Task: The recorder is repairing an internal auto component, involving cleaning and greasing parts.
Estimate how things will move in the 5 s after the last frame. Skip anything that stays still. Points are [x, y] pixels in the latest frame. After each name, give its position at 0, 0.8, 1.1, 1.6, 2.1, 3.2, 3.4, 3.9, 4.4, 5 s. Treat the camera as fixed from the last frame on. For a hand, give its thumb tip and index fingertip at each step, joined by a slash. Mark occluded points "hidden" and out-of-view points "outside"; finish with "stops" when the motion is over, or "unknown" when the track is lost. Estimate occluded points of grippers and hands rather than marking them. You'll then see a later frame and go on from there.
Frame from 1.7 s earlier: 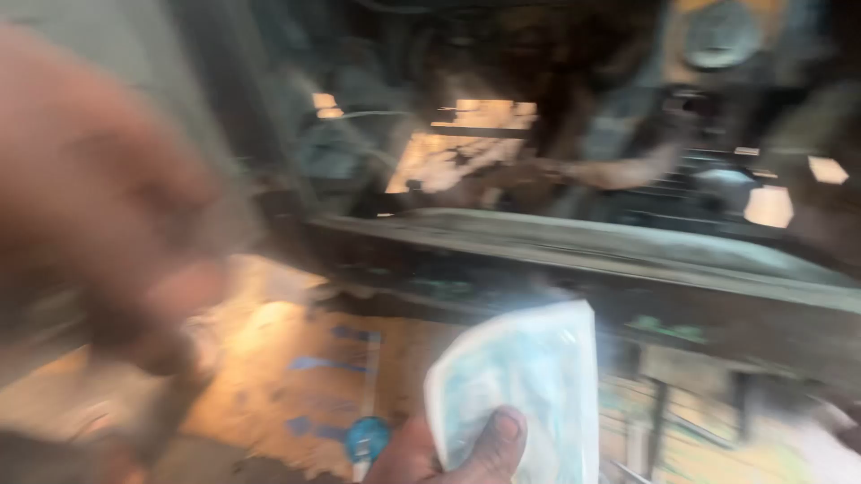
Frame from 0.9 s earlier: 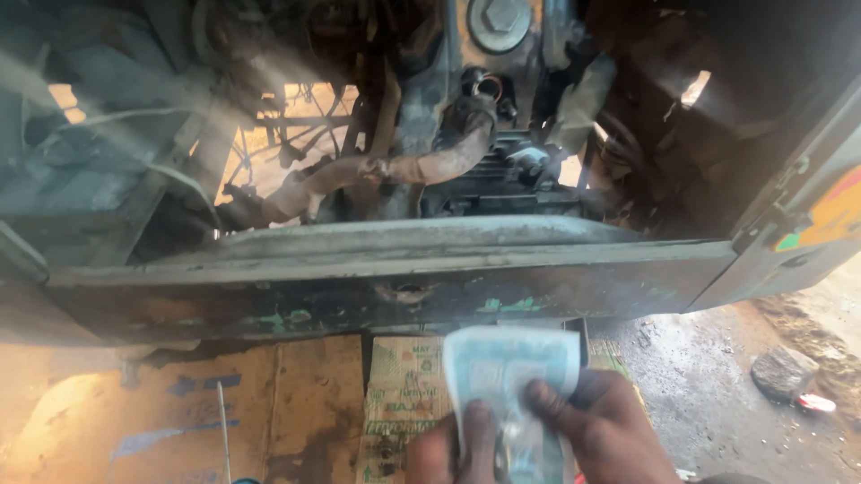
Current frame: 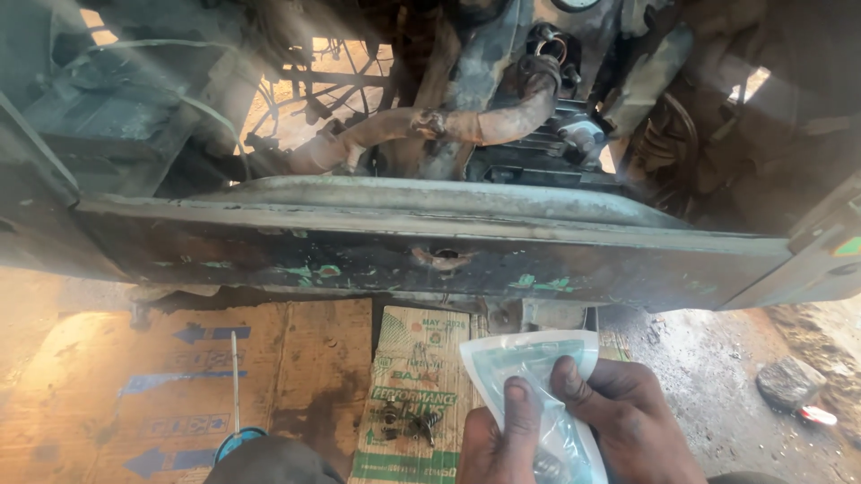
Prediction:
white and teal plastic parts packet: [535, 403] [512, 382] [514, 403] [511, 401] [511, 389] [513, 387] [527, 387] [498, 399] [498, 406] [490, 407]
brass lever with steel worm screw: hidden hidden hidden hidden hidden [541, 425] [560, 414] hidden hidden hidden
left hand: [517, 384]/[520, 387] [500, 407]/[510, 394] [480, 388]/[494, 398] [479, 377]/[499, 407] [502, 389]/[520, 395] [485, 376]/[505, 385] [495, 393]/[506, 378] [518, 398]/[505, 381] [508, 398]/[491, 398] [489, 410]/[489, 398]
right hand: [563, 365]/[539, 386] [548, 422]/[543, 382] [547, 410]/[539, 385] [547, 408]/[541, 384] [554, 411]/[546, 385] [563, 386]/[570, 364] [593, 369]/[602, 353] [527, 444]/[529, 398] [523, 454]/[517, 425] [514, 460]/[526, 458]

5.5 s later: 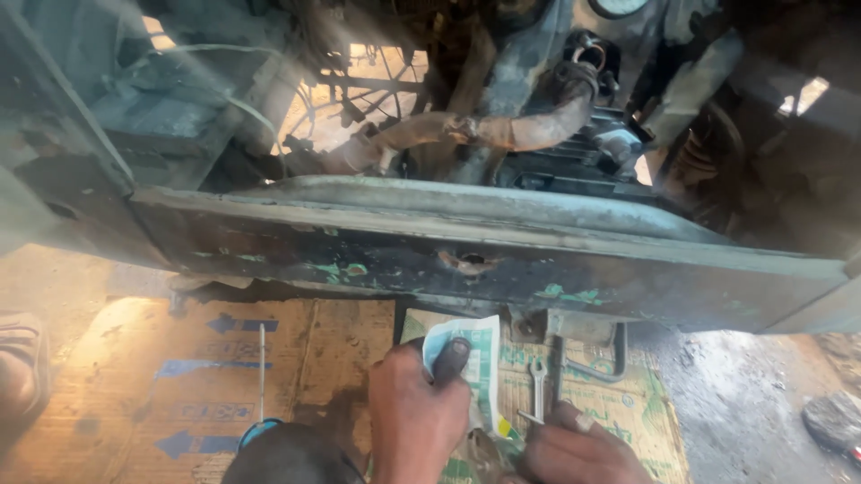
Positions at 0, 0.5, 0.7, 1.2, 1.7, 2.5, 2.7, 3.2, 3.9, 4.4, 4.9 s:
white and teal plastic parts packet: [471, 370] [504, 360] [517, 367] [530, 405] [512, 355] hidden hidden hidden hidden hidden hidden
brass lever with steel worm screw: [490, 457] [538, 436] [559, 426] [557, 418] [554, 411] [561, 403] [603, 428] [600, 464] [543, 385] [551, 388] [553, 388]
left hand: [461, 348]/[452, 353] [534, 403]/[520, 329] [546, 422]/[536, 331] [489, 410]/[497, 361] [518, 411]/[516, 384] [538, 398]/[533, 390] [557, 433]/[555, 432] [580, 465]/[576, 445] [548, 414]/[542, 383] [553, 426]/[553, 391] [553, 432]/[545, 388]
right hand: [529, 479]/[549, 476] [589, 416]/[595, 427] [606, 382]/[599, 395] [572, 417]/[580, 421] [627, 388]/[605, 406] [638, 386]/[619, 402] [655, 376]/[637, 395] [619, 390]/[599, 419] [565, 408]/[567, 383] [578, 420]/[582, 390] [586, 413]/[590, 380]

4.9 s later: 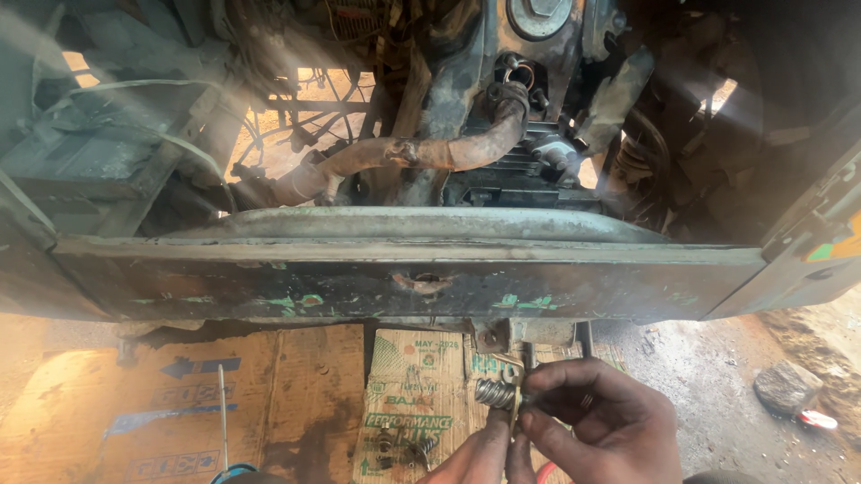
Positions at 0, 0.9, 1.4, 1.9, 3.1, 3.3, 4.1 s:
brass lever with steel worm screw: [507, 397] [525, 423] [499, 417] [494, 405] [510, 311] [534, 222] [493, 318]
left hand: [512, 440]/[502, 397] [533, 439]/[514, 394] [499, 425]/[493, 391] [493, 417]/[487, 383] [504, 322]/[506, 294] [513, 230]/[514, 198] [494, 334]/[492, 307]
right hand: [538, 418]/[539, 385] [551, 429]/[543, 393] [530, 417]/[533, 391] [522, 426]/[521, 393] [530, 322]/[530, 295] [557, 230]/[555, 201] [518, 320]/[516, 299]

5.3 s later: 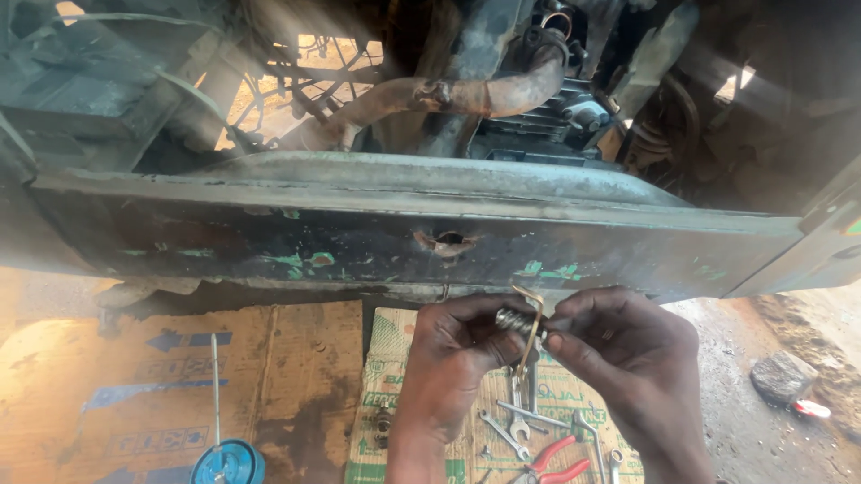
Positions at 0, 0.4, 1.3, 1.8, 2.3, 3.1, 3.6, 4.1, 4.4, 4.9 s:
brass lever with steel worm screw: [525, 324] [507, 319] stops
left hand: [525, 341]/[526, 310] [512, 338]/[514, 309] stops
right hand: [557, 345]/[564, 315] [559, 335]/[554, 317] [533, 345]/[534, 325] [532, 344]/[532, 326] [529, 340]/[531, 327] [534, 320]/[525, 337] [534, 326]/[528, 330] [537, 326]/[529, 335] [542, 334]/[533, 347] [535, 335]/[527, 336]

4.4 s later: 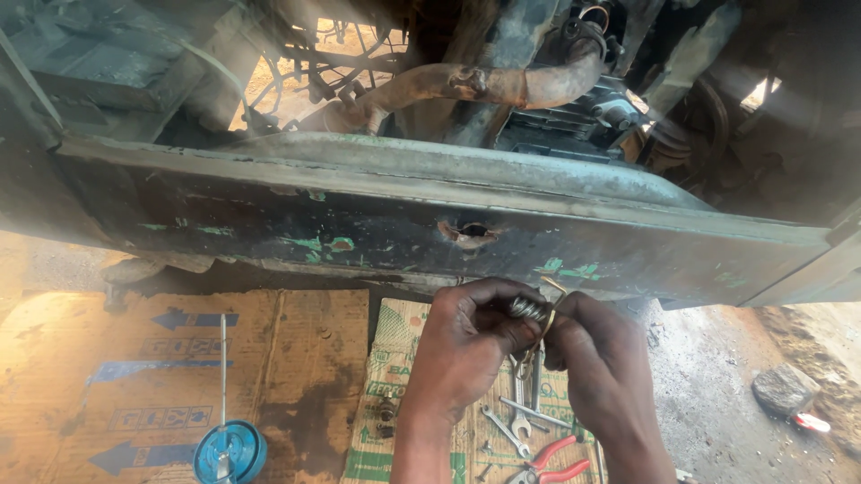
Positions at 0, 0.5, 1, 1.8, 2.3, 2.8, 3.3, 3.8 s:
brass lever with steel worm screw: [538, 313] [533, 309] [524, 309] [522, 313] [515, 314] stops
left hand: [534, 329]/[540, 300] [530, 326]/[536, 298] [517, 324]/[528, 294] [517, 328]/[523, 299] [508, 321]/[511, 297] [510, 326]/[516, 294] [514, 318]/[513, 299] [512, 317]/[523, 294]
right hand: [563, 324]/[552, 336] [556, 324]/[547, 325] [556, 321]/[543, 327] [553, 322]/[543, 334] [530, 327]/[528, 327] [538, 322]/[528, 330] [526, 324]/[522, 319] [531, 316]/[515, 330]

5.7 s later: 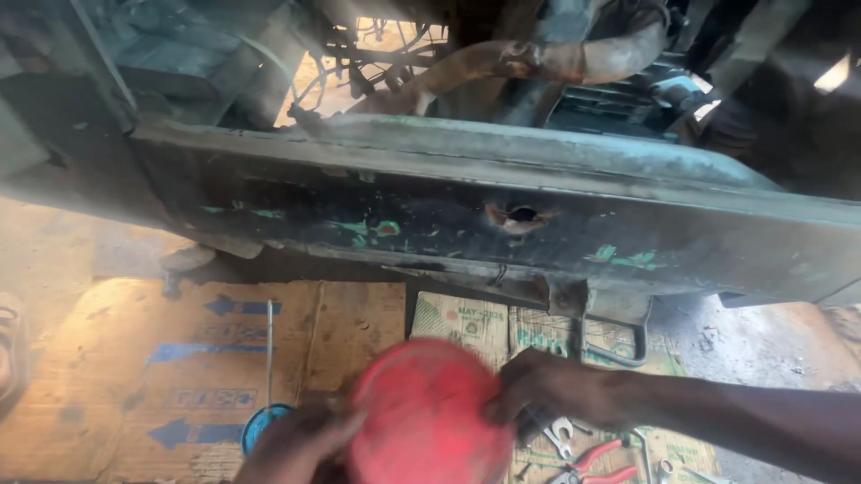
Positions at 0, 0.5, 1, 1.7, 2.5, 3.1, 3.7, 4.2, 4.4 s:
brass lever with steel worm screw: hidden [436, 290] [427, 286] hidden hidden [285, 300] [244, 299] [215, 311] [265, 313]
yellow grease tub: [430, 450] [476, 374] [478, 363] [356, 383] [365, 386] [357, 369] stops
round red tub lid: [429, 414] [499, 322] [487, 318] [334, 352] [303, 348] [533, 386] [434, 402] stops
right hand: [487, 407]/[487, 420] [539, 338]/[536, 365] [544, 333]/[534, 347] [355, 352]/[369, 315] [355, 359]/[369, 289] [571, 411]/[564, 398] [373, 383]/[375, 375] [364, 359]/[359, 356] [420, 354]/[397, 327]

